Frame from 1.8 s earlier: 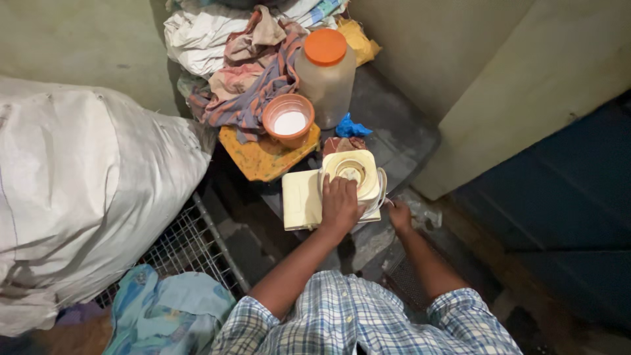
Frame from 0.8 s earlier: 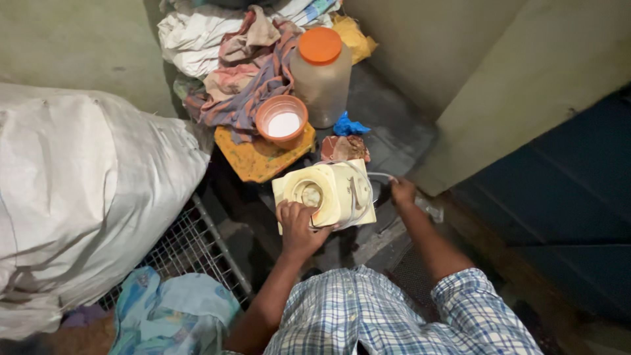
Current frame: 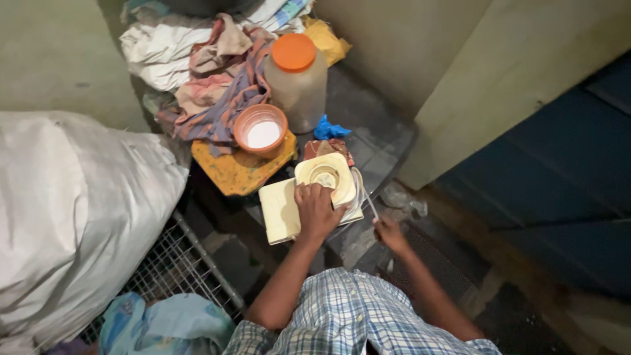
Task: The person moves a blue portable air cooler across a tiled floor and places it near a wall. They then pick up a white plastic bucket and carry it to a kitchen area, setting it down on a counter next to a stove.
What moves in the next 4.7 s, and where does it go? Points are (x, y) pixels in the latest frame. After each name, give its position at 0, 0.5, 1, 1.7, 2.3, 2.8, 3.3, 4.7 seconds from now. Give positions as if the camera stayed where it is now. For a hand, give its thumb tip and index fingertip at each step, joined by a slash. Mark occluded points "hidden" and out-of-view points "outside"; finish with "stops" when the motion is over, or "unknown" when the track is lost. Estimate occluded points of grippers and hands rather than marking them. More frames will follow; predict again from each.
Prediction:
cream mixer grinder base with cord: (315, 194) (314, 196) (315, 194) (315, 193) (315, 194) (316, 194) (315, 180) (316, 179)
left hand: (346, 208)/(332, 193) (346, 205)/(331, 192) (346, 209)/(332, 194) (346, 207)/(331, 191) (348, 204)/(334, 191) (347, 206)/(335, 192) (351, 182)/(335, 168) (336, 189)/(337, 166)
right hand: (369, 215)/(370, 221) (371, 235)/(367, 231) (357, 170)/(357, 160) (362, 193)/(366, 198) (355, 216)/(353, 212) (329, 231)/(351, 200) (333, 204)/(348, 182) (308, 199)/(325, 172)

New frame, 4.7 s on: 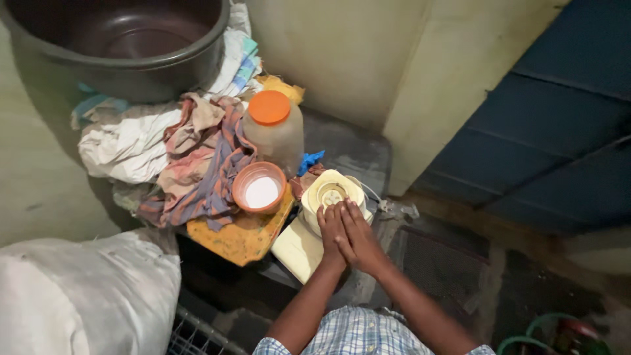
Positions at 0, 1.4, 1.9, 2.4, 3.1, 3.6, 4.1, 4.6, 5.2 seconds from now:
left hand: (354, 218)/(347, 197) (467, 347)/(459, 313) outside/(525, 322) (534, 323)/(537, 294) (543, 335)/(529, 309) outside outside outside outside
right hand: (336, 237)/(343, 206) outside/(533, 338) outside (586, 350)/(590, 341) outside outside outside outside outside

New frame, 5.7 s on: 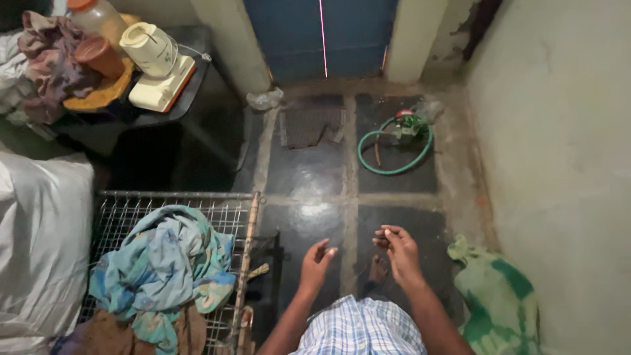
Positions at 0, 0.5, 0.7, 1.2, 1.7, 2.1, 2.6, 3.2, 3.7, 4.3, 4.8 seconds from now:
left hand: (332, 253)/(329, 242) (309, 315)/(307, 303) (313, 334)/(313, 320) outside outside outside outside outside outside outside outside
right hand: (389, 232)/(384, 228) (395, 320)/(390, 314) (408, 349)/(403, 340) outside outside outside outside outside outside outside outside

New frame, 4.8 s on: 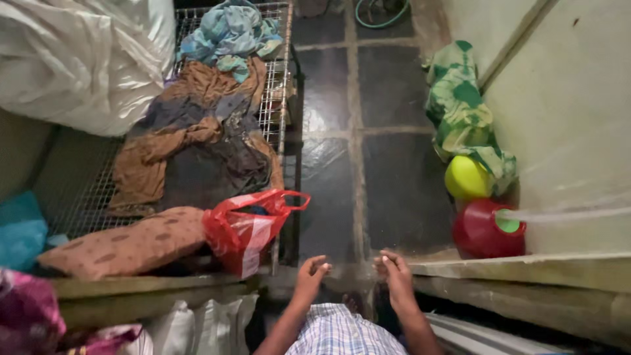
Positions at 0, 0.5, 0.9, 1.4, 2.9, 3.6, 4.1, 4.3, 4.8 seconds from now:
blue portable air cooler: (493, 340) (493, 340) (493, 340) (493, 340) (493, 340) (493, 340) (493, 340) (493, 340) outside
left hand: (326, 264)/(325, 256) (330, 305)/(330, 294) outside outside outside outside outside outside outside
right hand: (385, 257)/(382, 252) (382, 299)/(378, 290) outside outside outside outside outside outside outside

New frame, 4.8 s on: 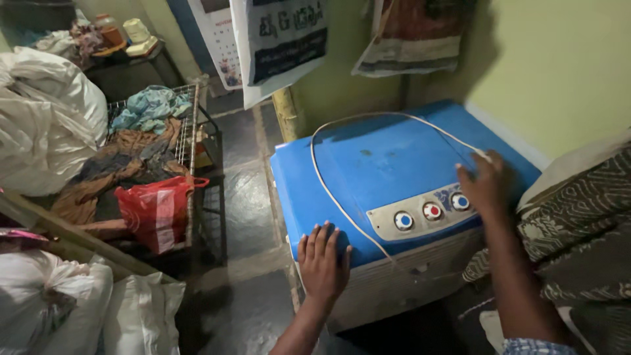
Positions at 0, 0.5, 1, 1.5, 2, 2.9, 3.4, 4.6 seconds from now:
blue portable air cooler: (399, 202) (398, 202) (395, 209) (391, 222) (369, 238) (343, 259) (335, 256) (343, 241)
left hand: (348, 246)/(336, 229) (344, 247)/(333, 231) (322, 252)/(313, 237) (284, 247)/(281, 235) (236, 239)/(237, 231) outside outside outside
right hand: (460, 168)/(473, 153) (493, 166)/(518, 151) (500, 183)/(530, 168) (500, 219)/(532, 210) (462, 285)/(511, 286) outside outside (479, 258)/(493, 241)

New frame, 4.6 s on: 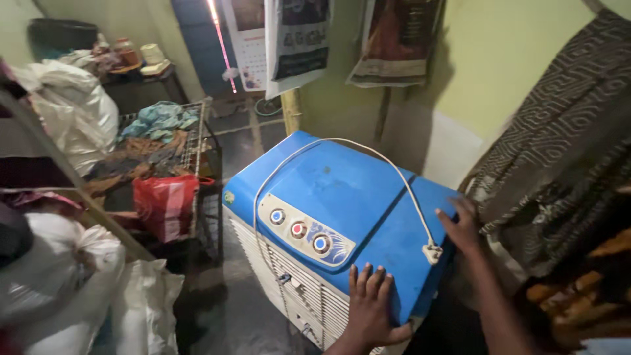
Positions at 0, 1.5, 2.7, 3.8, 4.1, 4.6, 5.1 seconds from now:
blue portable air cooler: (335, 217) (282, 270) (221, 309) outside outside outside outside
left hand: (411, 324)/(388, 276) outside/(177, 321) (130, 340)/(122, 325) outside outside outside outside
right hand: (439, 210)/(448, 196) (346, 338)/(382, 311) outside outside outside outside outside

